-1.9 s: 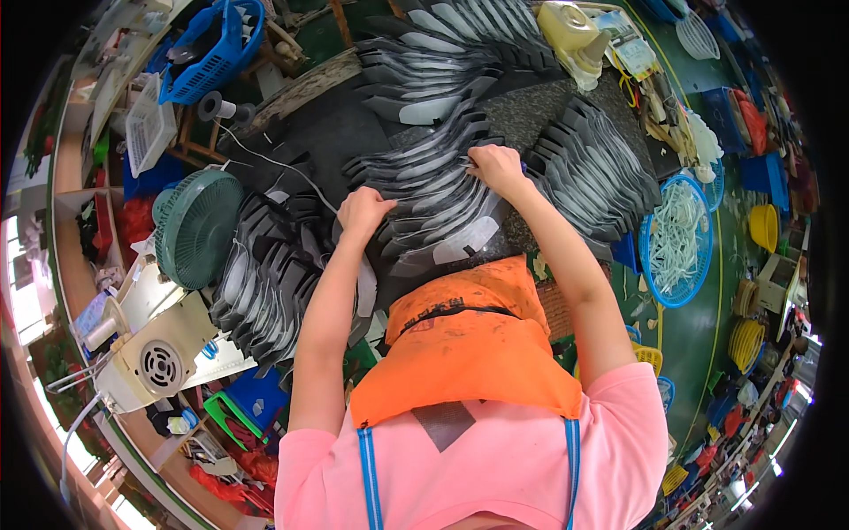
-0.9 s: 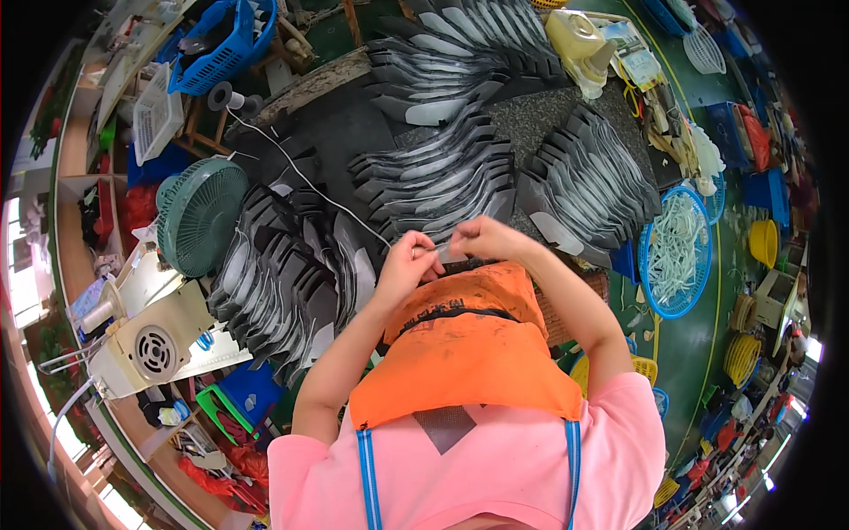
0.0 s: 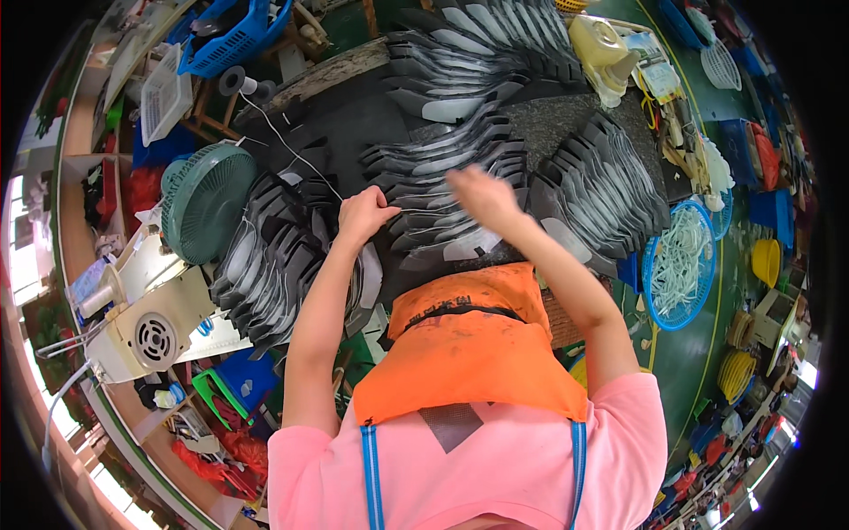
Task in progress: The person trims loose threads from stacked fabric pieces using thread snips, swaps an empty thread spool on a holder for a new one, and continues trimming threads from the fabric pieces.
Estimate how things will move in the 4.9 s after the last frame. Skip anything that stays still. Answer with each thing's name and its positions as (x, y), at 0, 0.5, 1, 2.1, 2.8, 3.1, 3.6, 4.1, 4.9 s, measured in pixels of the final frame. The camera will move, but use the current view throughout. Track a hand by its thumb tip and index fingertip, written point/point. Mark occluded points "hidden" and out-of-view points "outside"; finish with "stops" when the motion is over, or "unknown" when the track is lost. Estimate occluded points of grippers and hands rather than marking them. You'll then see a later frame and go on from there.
purple-handled thread snips: hidden (436, 236) (495, 168) hidden (472, 154) (474, 153) (476, 153) (479, 152) (389, 150)
left hand: (396, 210)/(378, 209) (426, 270)/(426, 264) (417, 187)/(413, 190) (436, 247)/(429, 243) (409, 173)/(396, 170) (371, 171)/(354, 165) (430, 260)/(431, 249) (407, 168)/(403, 171) (359, 177)/(355, 177)
right hand: (456, 196)/(457, 179) (434, 240)/(437, 228) (491, 170)/(496, 171) (438, 252)/(441, 249) (474, 159)/(481, 154) (433, 170)/(434, 150) (425, 246)/(434, 241) (478, 156)/(483, 157) (394, 162)/(396, 152)

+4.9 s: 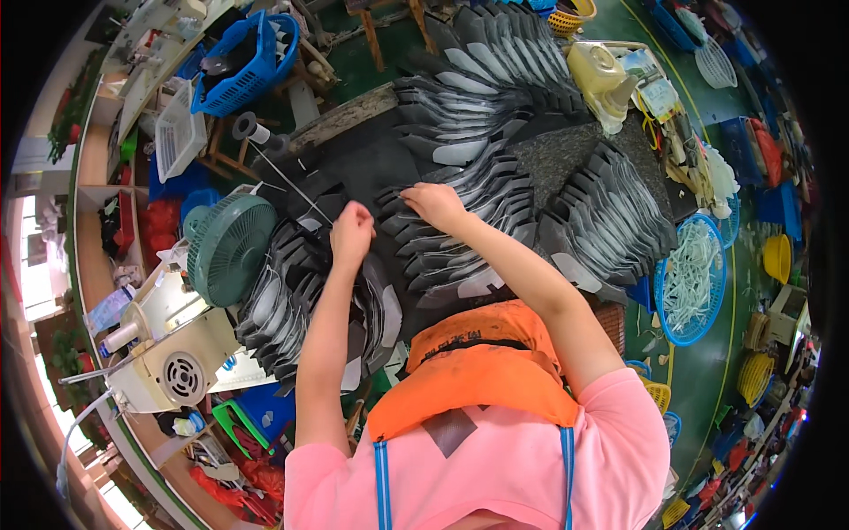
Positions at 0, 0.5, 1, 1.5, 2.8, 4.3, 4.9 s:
stack of grey and black fabric pieces: (471, 219) (471, 219) (471, 219) (471, 219) (471, 219) (498, 258) (628, 221)
purple-handled thread snips: (402, 195) (464, 187) (525, 183) hidden (478, 168) (547, 203) (650, 187)
left hand: (375, 222)/(371, 222) (442, 226)/(438, 218) (416, 198)/(402, 186) (378, 190)/(371, 181) (416, 193)/(412, 184) (431, 294)/(425, 280) (549, 258)/(553, 219)
right hand: (408, 207)/(408, 197) (467, 220)/(467, 224) (486, 174)/(489, 173) (413, 191)/(413, 186) (476, 173)/(485, 169) (499, 231)/(510, 221) (642, 187)/(647, 179)

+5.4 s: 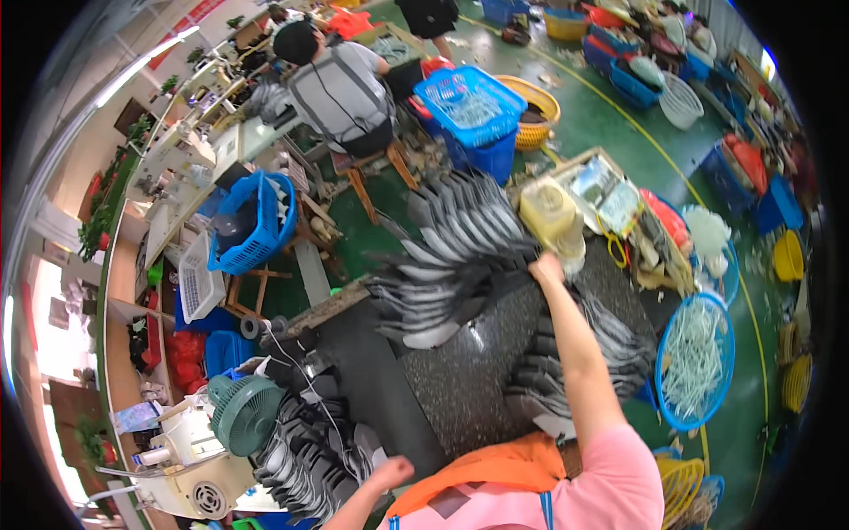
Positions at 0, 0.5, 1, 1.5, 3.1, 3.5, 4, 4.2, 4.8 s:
stack of grey and black fabric pieces: (448, 252) (442, 247) (442, 250) (428, 255) (428, 364) (427, 362) (433, 357) stops
purple-handled thread snips: (574, 286) (542, 269) (539, 272) (524, 266) (457, 354) (486, 356) (517, 358) (514, 357) (502, 376)
left hand: (407, 471)/(408, 469) (406, 330)/(423, 333) (388, 319)/(405, 305) (371, 318)/(388, 298) (435, 447)/(437, 457) (394, 407)/(392, 388) (382, 391)/(371, 385) (400, 409)/(399, 396) (404, 393)/(408, 383)
right hand: (537, 261)/(544, 255) (541, 253)/(549, 251) (547, 239)/(544, 244) (528, 219)/(534, 211) (465, 351)/(459, 343) (442, 403)/(435, 379) (465, 379)/(474, 365) (466, 378)/(477, 364) (456, 380)/(456, 368)

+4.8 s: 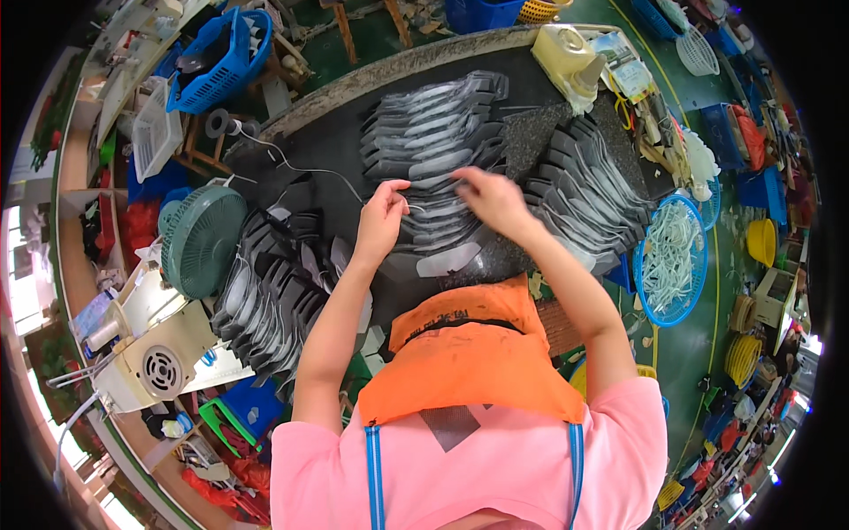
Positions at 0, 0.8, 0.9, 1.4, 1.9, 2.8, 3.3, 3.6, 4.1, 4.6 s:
purple-handled thread snips: (503, 203) (483, 231) (477, 225) (490, 215) (397, 243) (478, 220) (390, 236) (406, 244) (442, 228) (475, 214)
left hand: (402, 200)/(408, 189) (414, 255)/(406, 259) (416, 252)/(407, 256) (398, 246)/(383, 249) (371, 256)/(368, 251) (412, 253)/(415, 233) (370, 234)/(362, 227) (392, 275)/(392, 269) (419, 221)/(419, 217) (413, 228)/(415, 223)
right hand: (462, 190)/(462, 177) (479, 233)/(487, 231) (479, 230)/(486, 227) (486, 220)/(491, 209) (407, 256)/(404, 248) (478, 227)/(484, 225) (407, 238)/(404, 227) (405, 253)/(402, 238) (455, 217)/(452, 206) (473, 219)/(481, 214)

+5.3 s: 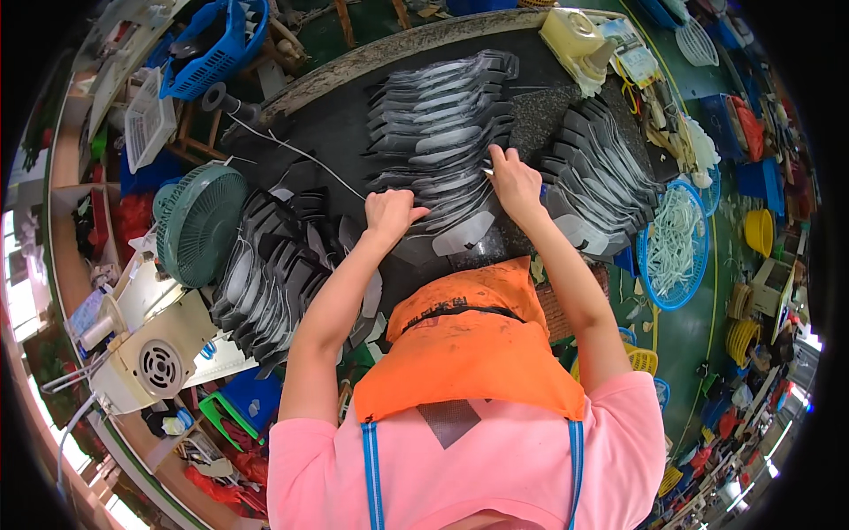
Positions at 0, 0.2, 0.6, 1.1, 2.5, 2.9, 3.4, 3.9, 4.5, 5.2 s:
purple-handled thread snips: (490, 172) (467, 182) (417, 204) (491, 165) hidden (401, 189) (471, 160) (393, 180) (482, 154) (481, 146)
left hand: (421, 210)/(405, 203) (391, 207)/(385, 194) (384, 225)/(384, 220) (425, 195)/(426, 192) (391, 198)/(382, 188) (381, 197)/(377, 190) (412, 182)/(402, 178) (369, 181)/(364, 180) (412, 181)/(413, 183) (395, 169)/(382, 174)
right hand: (486, 176)/(491, 157) (439, 205)/(439, 187) (408, 212)/(411, 207) (477, 173)/(476, 175) (448, 185)/(451, 164) (400, 199)/(401, 189) (475, 167)/(481, 163) (398, 188)/(401, 177) (472, 161)/(480, 163) (480, 151)/(490, 145)

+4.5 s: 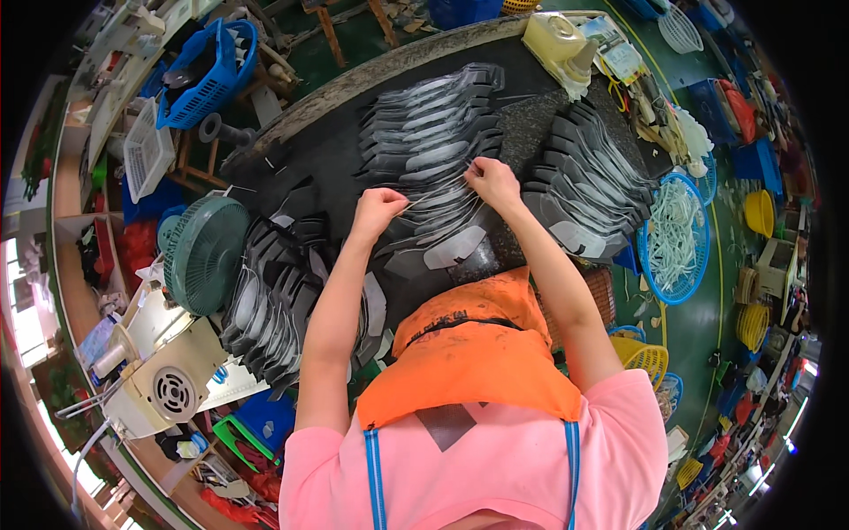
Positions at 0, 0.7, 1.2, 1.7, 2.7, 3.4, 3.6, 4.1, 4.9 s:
purple-handled thread snips: (475, 168) (473, 160) (382, 184) (405, 210) (409, 290) (442, 316) (473, 338) (443, 298) (273, 81)
dark grey spool: (227, 134) (227, 134) (227, 134) (227, 134) (227, 134) (227, 134) (227, 134) (227, 134) (255, 96)
full white thread spool: hidden hidden hidden hidden hidden (411, 303) (434, 327) (408, 378) (390, 337)
left hand: (408, 201)/(410, 202) (392, 189)/(379, 195) (367, 185)/(362, 184) (419, 343)/(418, 341) (547, 377)/(552, 373) (518, 390)/(520, 387) (473, 380)/(470, 377) (390, 381)/(406, 367) (363, 320)/(392, 312)
right hand: (466, 176)/(474, 178) (473, 166)/(483, 159) (391, 190)/(392, 184) (390, 225)/(385, 208) (394, 283)/(394, 289) (427, 304)/(430, 308) (452, 326)/(457, 330) (316, 230)/(304, 220) (276, 101)/(281, 82)

